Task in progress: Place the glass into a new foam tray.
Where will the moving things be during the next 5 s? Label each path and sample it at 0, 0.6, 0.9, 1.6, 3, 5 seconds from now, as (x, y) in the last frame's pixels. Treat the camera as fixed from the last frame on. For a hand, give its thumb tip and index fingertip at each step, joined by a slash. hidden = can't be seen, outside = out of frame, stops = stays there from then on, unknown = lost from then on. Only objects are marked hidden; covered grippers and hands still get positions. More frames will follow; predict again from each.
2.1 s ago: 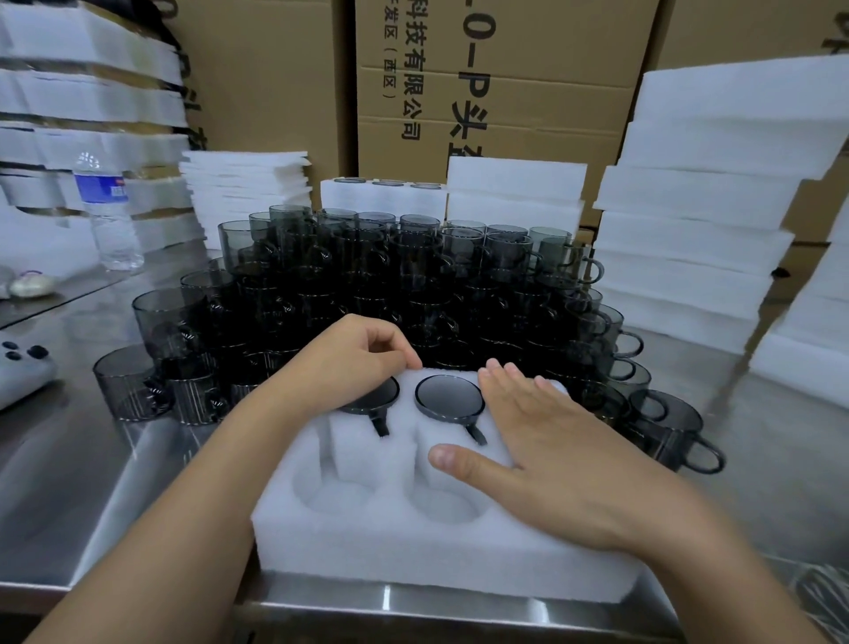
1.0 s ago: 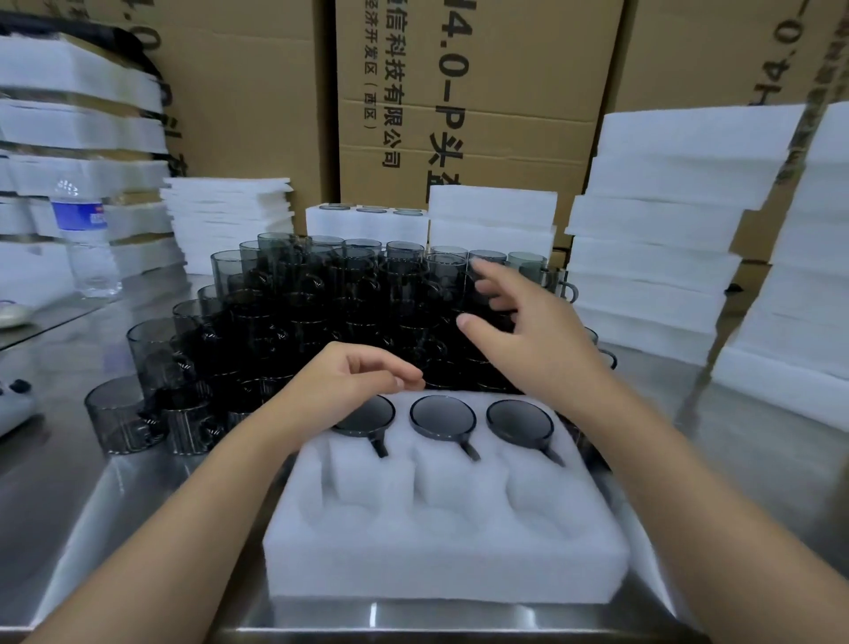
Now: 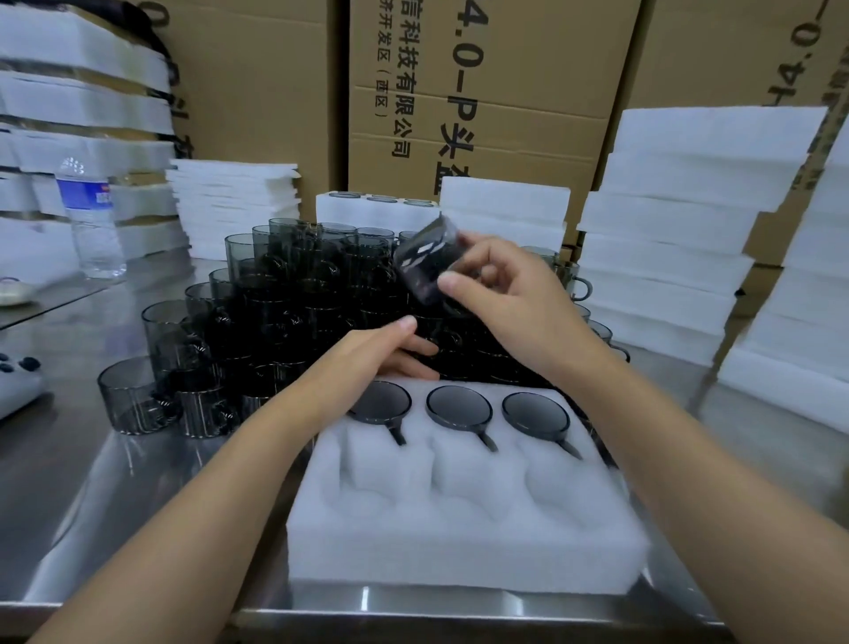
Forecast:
smoky glass mug: (431, 263) (453, 346) (450, 350) (450, 354) (433, 335) (363, 455)
left hand: (421, 322)/(443, 353) (445, 385)/(447, 371) (434, 387)/(442, 370) (435, 388)/(448, 368) (413, 362)/(434, 347) (399, 314)/(402, 368)
right hand: (437, 278)/(446, 286) (432, 385)/(454, 309) (445, 388)/(457, 308) (481, 380)/(455, 322) (502, 362)/(462, 313) (314, 502)/(287, 414)

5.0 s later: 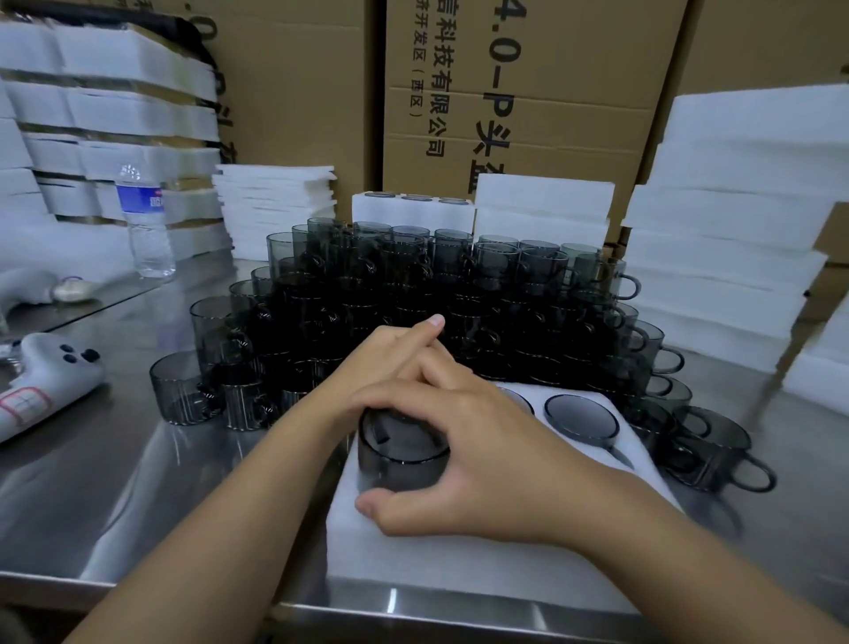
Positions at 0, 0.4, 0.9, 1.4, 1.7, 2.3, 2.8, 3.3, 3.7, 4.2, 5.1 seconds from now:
smoky glass mug: (402, 454) (403, 454) (398, 470) (399, 479) stops
smoky glass mug: hidden hidden hidden hidden hidden hidden hidden hidden hidden (508, 332) (513, 298)
left hand: (437, 311)/(441, 367) (441, 315)/(458, 368) (444, 321)/(456, 366) (426, 335)/(437, 361) (382, 391)/(382, 363) (418, 501)/(415, 374) (468, 374)/(469, 310) (503, 410)/(519, 392) (496, 395)/(523, 384) (496, 388)/(515, 387) (501, 346)/(497, 295)
right hand: (354, 500)/(327, 409) (330, 493)/(337, 406) (342, 451)/(343, 401) (339, 570)/(340, 407) (443, 380)/(422, 374) (395, 438)/(407, 368) (409, 409)/(420, 376) (527, 381)/(514, 339) (522, 305)/(503, 278) (485, 327)/(475, 302) (534, 327)/(531, 317)

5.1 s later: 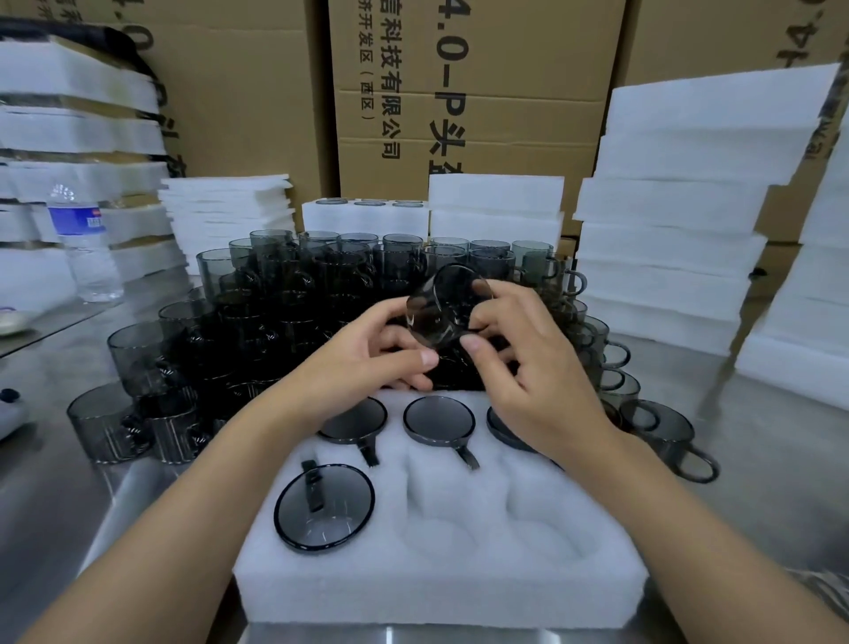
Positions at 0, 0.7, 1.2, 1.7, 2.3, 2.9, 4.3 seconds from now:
smoky glass mug: (446, 305) (447, 338) (441, 344) (432, 346) (455, 352) (454, 461) (444, 507)
left hand: (436, 356)/(434, 302) (418, 343)/(434, 314) (430, 392)/(445, 319) (440, 401)/(452, 322) (437, 409)/(461, 330) (394, 383)/(442, 367) (441, 445)/(465, 400)
right hand: (467, 334)/(462, 325) (475, 364)/(464, 306) (489, 336)/(489, 339) (475, 357)/(456, 320) (439, 403)/(464, 302) (467, 482)/(418, 399) (430, 489)/(409, 416)

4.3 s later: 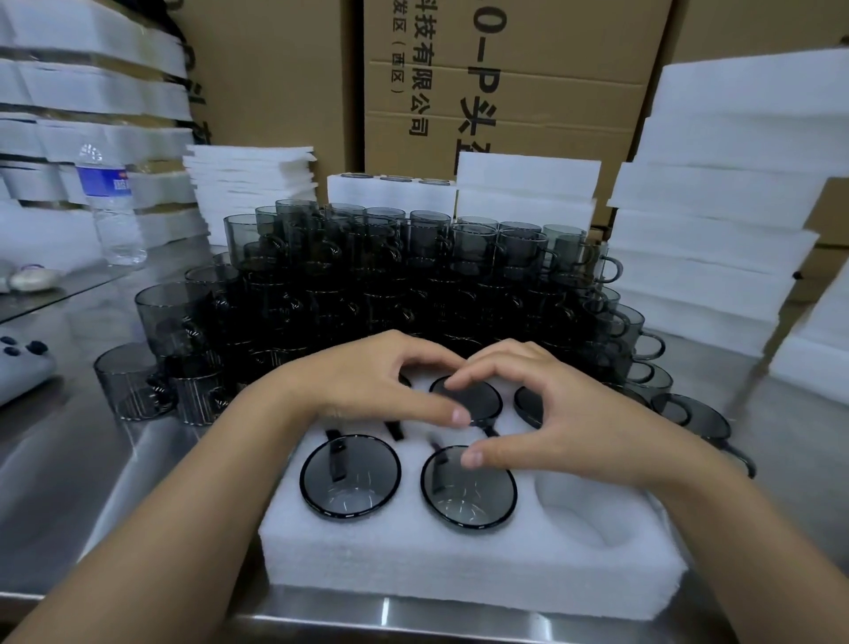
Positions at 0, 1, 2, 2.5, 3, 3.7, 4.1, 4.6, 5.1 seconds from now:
smoky glass mug: hidden hidden (459, 325) (445, 310) (442, 295) (446, 303) (458, 310) (453, 321) (570, 396)
left hand: (470, 423)/(493, 380) (394, 340)/(422, 365) (467, 367)/(466, 308) (454, 355)/(443, 287) (450, 343)/(440, 258) (451, 350)/(446, 269) (447, 355)/(455, 276) (459, 373)/(446, 301) (467, 379)/(469, 330)
right hand: (457, 466)/(437, 392) (461, 364)/(450, 366) (484, 298)/(467, 305) (467, 305)/(464, 275) (465, 306)/(463, 269) (480, 308)/(454, 247) (491, 285)/(504, 254) (459, 306)/(471, 300) (563, 345)/(571, 356)

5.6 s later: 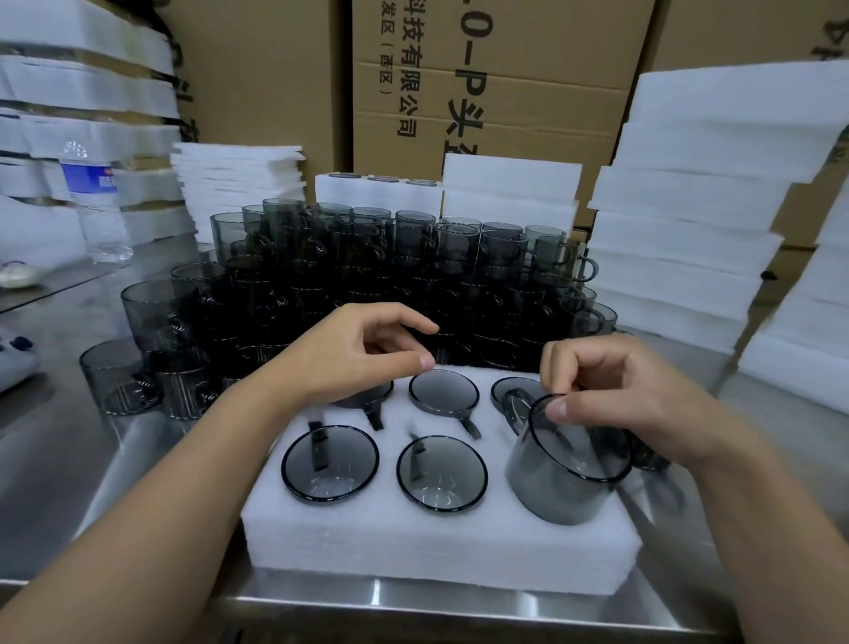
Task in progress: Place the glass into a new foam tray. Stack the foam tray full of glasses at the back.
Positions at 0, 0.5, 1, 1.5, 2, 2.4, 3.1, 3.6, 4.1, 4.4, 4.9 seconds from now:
white foam tray: (442, 485) (442, 485) (442, 485) (442, 485) (442, 485) (442, 485) (442, 485) (442, 485) (442, 485) (454, 485) (412, 73)
smoky glass mug: (330, 463) (330, 463) (330, 463) (330, 463) (330, 463) (330, 463) (330, 463) (330, 463) (330, 463) (336, 466) (328, 30)
smoky glass mug: (442, 473) (442, 473) (442, 473) (442, 473) (442, 473) (442, 473) (442, 473) (442, 473) (442, 473) (454, 477) (412, 37)
smoky glass mug: (568, 458) (568, 464) (561, 468) (559, 468) (557, 486) (554, 498) (557, 505) (556, 499) (559, 490) (581, 487) (498, 35)
left hand: (429, 360)/(441, 333) (432, 359)/(444, 338) (432, 360)/(444, 340) (434, 361)/(444, 345) (429, 359)/(438, 349) (424, 362)/(436, 357) (425, 370)/(437, 368) (430, 370)/(429, 372) (357, 507)/(335, 479) (306, 607)/(309, 545) (323, 92)/(319, 59)
right hand: (552, 417)/(574, 417) (539, 430)/(570, 431) (532, 438)/(572, 437) (521, 321)/(469, 305) (437, 393)/(422, 352) (429, 419)/(420, 363) (430, 434)/(414, 387) (426, 433)/(412, 392) (525, 560)/(550, 508) (598, 624)/(627, 561) (498, 98)/(513, 52)

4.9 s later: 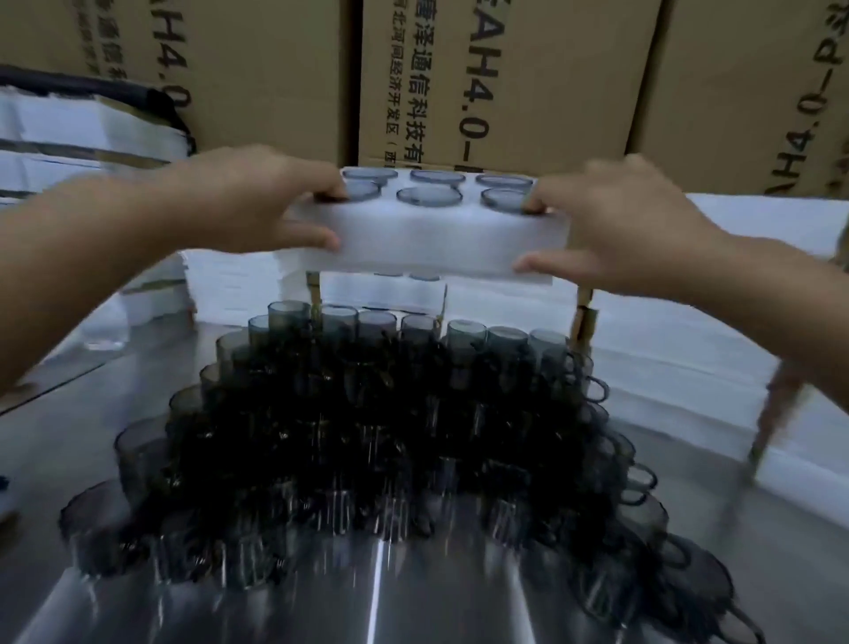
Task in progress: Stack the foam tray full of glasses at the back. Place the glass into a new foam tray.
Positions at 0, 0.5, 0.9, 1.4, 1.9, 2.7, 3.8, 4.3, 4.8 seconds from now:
white foam tray: (427, 226) (357, 219) (385, 255) stops
white foam tray: (511, 292) (511, 292) (511, 292) (505, 264) (515, 178) outside outside stops
smoky glass mug: (349, 193) (319, 197) (355, 234) (354, 227) hidden hidden hidden hidden hidden
smoky glass mug: (428, 197) (358, 202) (390, 238) (392, 232) hidden hidden hidden hidden hidden
smoky glass mug: (511, 200) (399, 209) (424, 242) (428, 236) hidden hidden hidden hidden hidden
smoky glass mug: hidden hidden hidden hidden hidden hidden hidden (476, 481) (438, 441)
left hand: (341, 243)/(337, 205) (307, 209)/(311, 199) (330, 236)/(350, 231) (348, 228)/(369, 207) (437, 229)/(457, 175) outside (442, 559)/(517, 551) (470, 523)/(499, 544) (414, 428)/(436, 431)
right hand: (512, 257)/(524, 209) (401, 226)/(404, 213) (432, 263)/(430, 244) (550, 281)/(549, 266) (566, 226)/(568, 220) outside (504, 490)/(513, 492) (485, 467)/(481, 478) (447, 446)/(446, 457)

